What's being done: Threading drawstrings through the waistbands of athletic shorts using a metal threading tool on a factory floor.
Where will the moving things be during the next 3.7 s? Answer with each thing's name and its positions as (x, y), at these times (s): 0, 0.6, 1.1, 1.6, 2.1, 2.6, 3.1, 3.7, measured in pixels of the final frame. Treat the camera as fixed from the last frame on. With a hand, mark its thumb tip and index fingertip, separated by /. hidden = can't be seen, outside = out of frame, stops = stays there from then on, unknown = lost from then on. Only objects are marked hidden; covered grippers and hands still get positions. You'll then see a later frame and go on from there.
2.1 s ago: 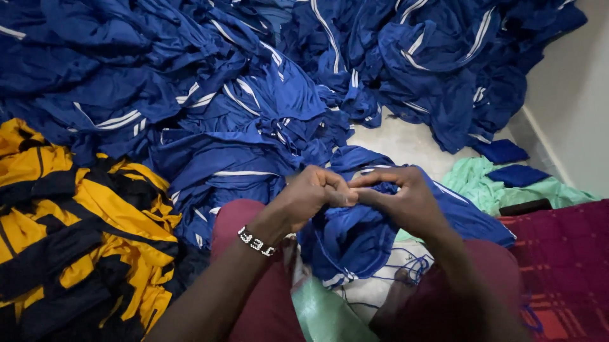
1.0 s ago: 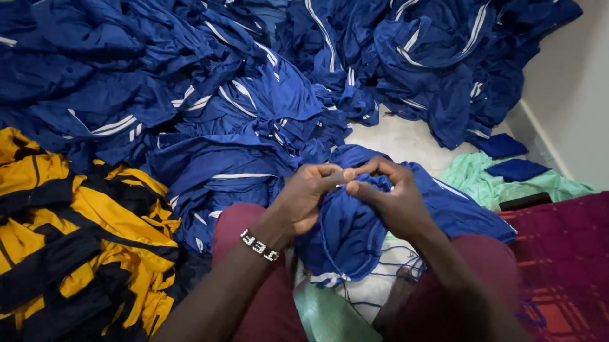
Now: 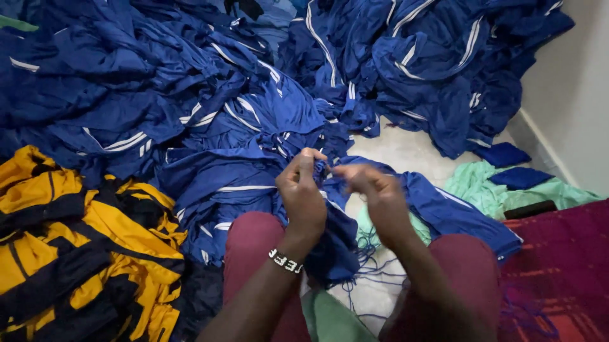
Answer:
blue shorts with white stripes: (333, 233) (345, 244) (352, 220) (380, 214) (376, 248) (395, 259) (389, 295) (389, 295)
thin metal threading tool: (320, 151) (359, 155) hidden hidden hidden (437, 178) hidden hidden
left hand: (308, 155)/(326, 166) (383, 190)/(359, 145) (362, 208)/(349, 182) (359, 245)/(353, 218) (379, 251)/(366, 261) (408, 279)/(391, 292) (397, 201)/(403, 194) (300, 189)/(294, 153)
right hand: (350, 175)/(335, 169) (375, 154)/(351, 159) (387, 146)/(365, 168) (464, 134)/(430, 150) (390, 155)/(382, 181) (464, 116)/(446, 135) (516, 116)/(477, 163) (595, 129)/(549, 195)

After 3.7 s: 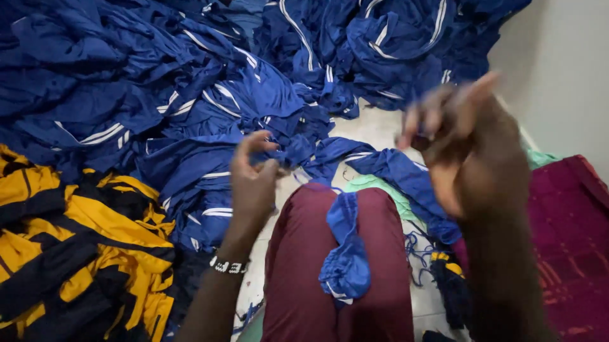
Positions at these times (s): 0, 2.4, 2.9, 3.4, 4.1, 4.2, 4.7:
blue shorts with white stripes: (345, 252) (432, 203) (346, 177) (348, 175) (330, 178) stops
tangled blue drawstring cord: (417, 252) (298, 224) (293, 213) (289, 206) (304, 209) (309, 208) (306, 174)
thin metal threading tool: hidden hidden hidden hidden (370, 220) (372, 210) (362, 162)
left hand: (274, 169)/(266, 135) (340, 146)/(354, 176) (344, 177)/(334, 193) (295, 215)/(294, 202) (302, 215)/(305, 198) (307, 209)/(309, 198) (307, 173)/(304, 163)

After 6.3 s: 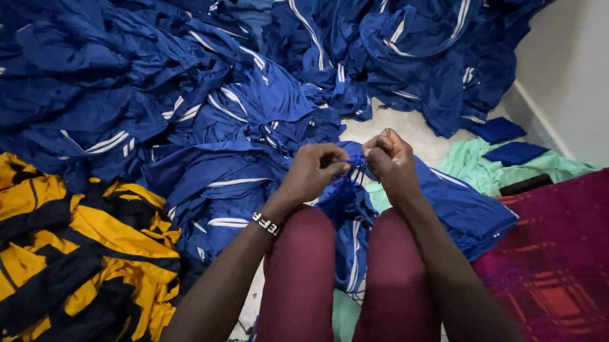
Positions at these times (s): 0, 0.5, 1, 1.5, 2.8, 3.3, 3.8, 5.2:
tangled blue drawstring cord: (355, 161) (353, 161) (379, 161) (370, 168) (344, 161) (324, 161) (311, 192) (292, 265)
left hand: (344, 164)/(344, 159) (331, 162)/(330, 154) (299, 147)/(296, 152) (365, 166)/(362, 168) (346, 162)/(346, 160) (332, 164)/(333, 165) (327, 171)/(328, 170) (361, 211)/(361, 216)
right hand: (366, 153)/(383, 155) (368, 147)/(383, 152) (397, 141)/(410, 148) (369, 155)/(388, 154) (361, 156)/(370, 157) unknown

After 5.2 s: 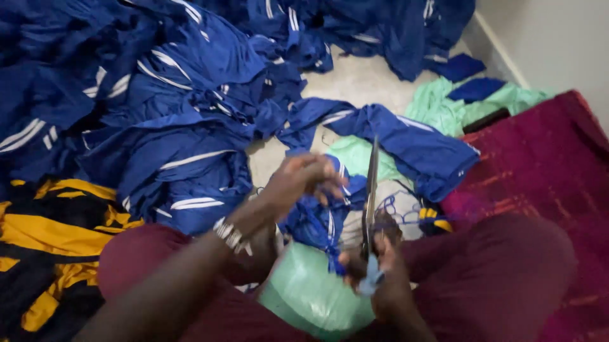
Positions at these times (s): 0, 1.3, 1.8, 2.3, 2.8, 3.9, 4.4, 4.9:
blue shorts with white stripes: (409, 143) (409, 143) (409, 143) (409, 143) (245, 143) hidden hidden hidden
tangled blue drawstring cord: (390, 207) (390, 207) (390, 207) (390, 207) (390, 207) (390, 207) (390, 207) (367, 165)
scissors with light blue handle: (371, 223) hidden (380, 145) (240, 293) hidden hidden (333, 154) (412, 124)
left hand: (331, 168)/(332, 173) outside (75, 238)/(72, 247) (306, 170)/(319, 146) (305, 158)/(305, 148) unknown
right hand: (344, 263)/(357, 249) (62, 279)/(57, 264) (377, 214)/(384, 184) (295, 312)/(283, 306) unknown

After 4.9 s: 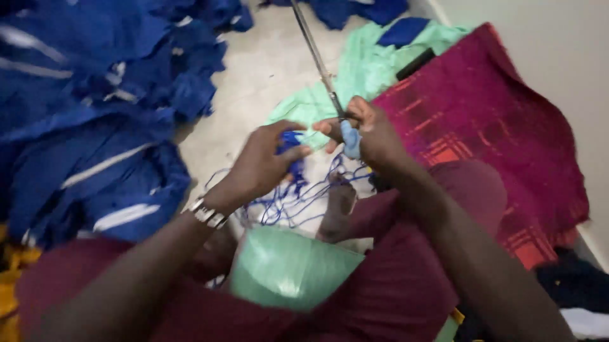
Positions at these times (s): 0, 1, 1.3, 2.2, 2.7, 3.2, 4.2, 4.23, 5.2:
tangled blue drawstring cord: (290, 157) (226, 145) (155, 134) (140, 136) (157, 141) (140, 143) (79, 183) (80, 182) (194, 226)
thin metal threading tool: hidden hidden hidden (251, 65) (260, 54) (249, 67) hidden hidden hidden
left hand: (309, 154)/(307, 136) (246, 148)/(249, 124) (208, 128)/(204, 111) (190, 132)/(194, 111) (191, 134)/(208, 133) (180, 131)/(199, 131) (144, 122)/(132, 149) (146, 123)/(134, 148) (132, 110)/(128, 106)
right hand: (327, 126)/(338, 126) (422, 125)/(434, 126) (223, 130)/(241, 95) (213, 131)/(235, 103) (223, 132)/(242, 100) (217, 147)/(240, 107) (223, 127)/(242, 98) (221, 128)/(243, 104) outside

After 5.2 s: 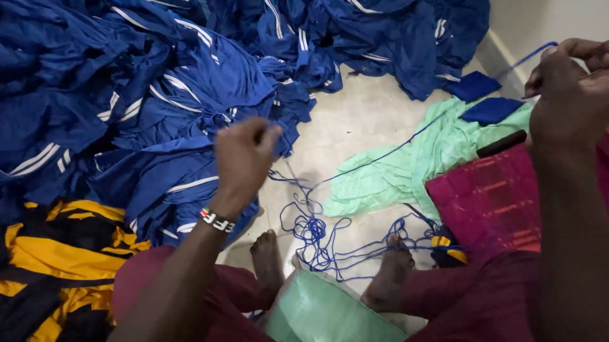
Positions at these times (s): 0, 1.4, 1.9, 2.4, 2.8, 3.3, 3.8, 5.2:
tangled blue drawstring cord: (312, 228) (309, 236) (319, 251) (308, 236) (309, 240) (310, 241) (315, 239) (315, 243)
thin metal threading tool: hidden hidden (397, 128) (356, 158) (326, 179) (323, 201) (335, 197) (309, 205)
left hand: (275, 133)/(273, 130) (305, 173)/(311, 158) (363, 181)/(363, 177) (326, 161)/(328, 156) (323, 158)/(327, 152) (329, 166)/(325, 144) (337, 169)/(335, 145) (328, 170)/(327, 154)
right hand: (558, 53)/(568, 53) (448, 85)/(469, 85) (359, 142)/(380, 148) (350, 155)/(344, 145) (350, 151)/(347, 145) (342, 160)/(339, 155) (341, 159)/(337, 163) (340, 160)/(330, 166)

